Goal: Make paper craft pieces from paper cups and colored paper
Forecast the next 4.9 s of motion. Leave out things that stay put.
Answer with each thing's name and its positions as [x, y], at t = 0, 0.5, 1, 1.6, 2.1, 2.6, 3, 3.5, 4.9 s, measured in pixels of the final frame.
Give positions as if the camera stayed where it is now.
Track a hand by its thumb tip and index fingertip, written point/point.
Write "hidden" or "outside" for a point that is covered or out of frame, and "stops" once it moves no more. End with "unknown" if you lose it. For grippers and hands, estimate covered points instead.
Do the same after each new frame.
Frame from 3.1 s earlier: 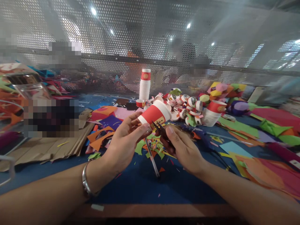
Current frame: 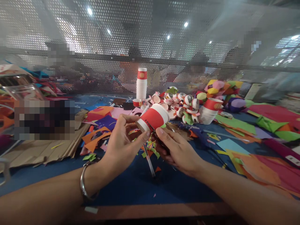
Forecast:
left hand: [151, 132]/[140, 122] [153, 132]/[140, 125] [150, 126]/[148, 120] [152, 129]/[149, 117] [151, 132]/[148, 113] [149, 123]/[148, 114] [149, 125]/[148, 113] [154, 132]/[147, 114] [151, 129]/[148, 113]
right hand: [156, 128]/[157, 142] [156, 128]/[158, 146] [157, 128]/[159, 145] [157, 130]/[162, 146] stops

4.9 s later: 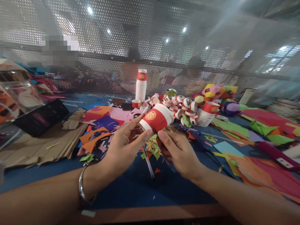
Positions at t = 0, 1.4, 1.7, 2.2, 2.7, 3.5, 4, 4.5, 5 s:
red and white paper cup: [157, 119] [150, 115] [150, 115] [157, 123] stops
metal scissors: [159, 140] [159, 134] [159, 134] [160, 142] stops
left hand: [152, 130]/[149, 114] [148, 126]/[141, 112] [149, 127]/[143, 115] [156, 137]/[149, 126] [150, 127]/[147, 125] [152, 129]/[146, 125] [152, 130]/[146, 123] [154, 135]/[149, 125] [149, 124]/[148, 124]

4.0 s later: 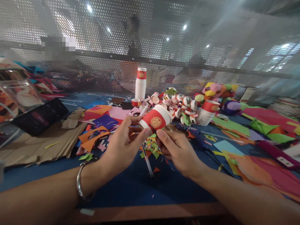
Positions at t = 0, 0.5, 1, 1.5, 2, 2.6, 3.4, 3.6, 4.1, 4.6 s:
left hand: [151, 129]/[145, 122] [152, 134]/[147, 124] [148, 123]/[147, 123] [152, 129]/[145, 121] [149, 124]/[145, 114] [152, 128]/[148, 119] [151, 128]/[145, 112] [151, 126]/[150, 117] [152, 129]/[146, 114] [152, 128]/[145, 112]

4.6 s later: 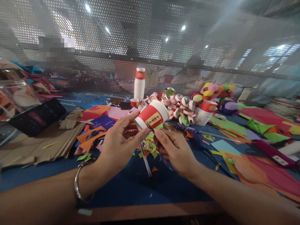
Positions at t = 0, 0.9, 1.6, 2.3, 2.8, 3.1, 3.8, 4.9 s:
red and white paper cup: [152, 116] [155, 120] [155, 119] [155, 119] [153, 117] [153, 118] [153, 119] [151, 125]
metal scissors: [157, 139] [157, 139] [157, 139] [157, 139] [156, 138] [156, 138] [155, 138] [161, 128]
left hand: [150, 129]/[143, 113] [151, 134]/[145, 116] [153, 130]/[146, 118] [152, 132]/[146, 115] [152, 131]/[142, 116] [151, 131]/[141, 118] [150, 131]/[141, 119] [147, 128]/[141, 114]
right hand: [156, 130]/[160, 148] [156, 129]/[160, 146] [156, 128]/[161, 146] [156, 129]/[162, 146] [156, 128]/[162, 146] [154, 127]/[160, 145] [154, 127]/[160, 144] [162, 119]/[161, 134]

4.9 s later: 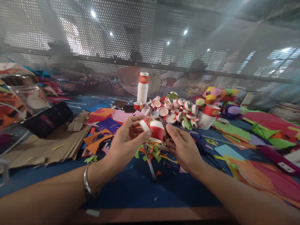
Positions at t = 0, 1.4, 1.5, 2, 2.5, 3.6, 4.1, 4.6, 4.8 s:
white paper cup base: [145, 126] [154, 140] [154, 140] [153, 142] [153, 144] [150, 135] [151, 139] [148, 133] [149, 133]
metal scissors: [166, 132] [164, 134] [164, 134] [162, 134] [163, 135] [163, 131] [159, 135] [159, 131] [158, 130]
left hand: [152, 132]/[146, 118] [146, 131]/[142, 132] [145, 131]/[141, 133] [144, 133]/[141, 134] [147, 133]/[148, 132] [144, 128]/[151, 127] [145, 130]/[154, 129] [143, 126]/[149, 124] [144, 128]/[152, 125]
right hand: [167, 123]/[165, 137] [156, 136]/[159, 139] [156, 135]/[159, 140] [154, 136]/[158, 142] [153, 139]/[157, 143] [165, 131]/[161, 134] [158, 141]/[158, 142] [160, 138]/[156, 137] [160, 138]/[158, 139]

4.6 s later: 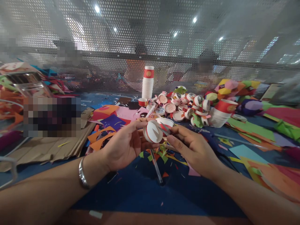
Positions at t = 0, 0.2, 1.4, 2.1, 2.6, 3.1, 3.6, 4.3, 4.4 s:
metal scissors: [165, 129] [165, 129] [166, 133] [164, 136] stops
left hand: [148, 124]/[155, 121] [149, 126]/[158, 122] [161, 137]/[156, 119] [162, 139]/[154, 125] [163, 138]/[153, 127] [163, 139]/[153, 127] [160, 134]/[154, 125] [160, 135]/[153, 125] [162, 136]/[154, 125]
right hand: [167, 137]/[163, 136] [167, 138]/[164, 138] [167, 139]/[166, 142] [165, 145]/[169, 151] [166, 143]/[172, 153] [165, 142]/[173, 154] [165, 141]/[170, 152] [165, 141]/[171, 153] [166, 141]/[173, 154]

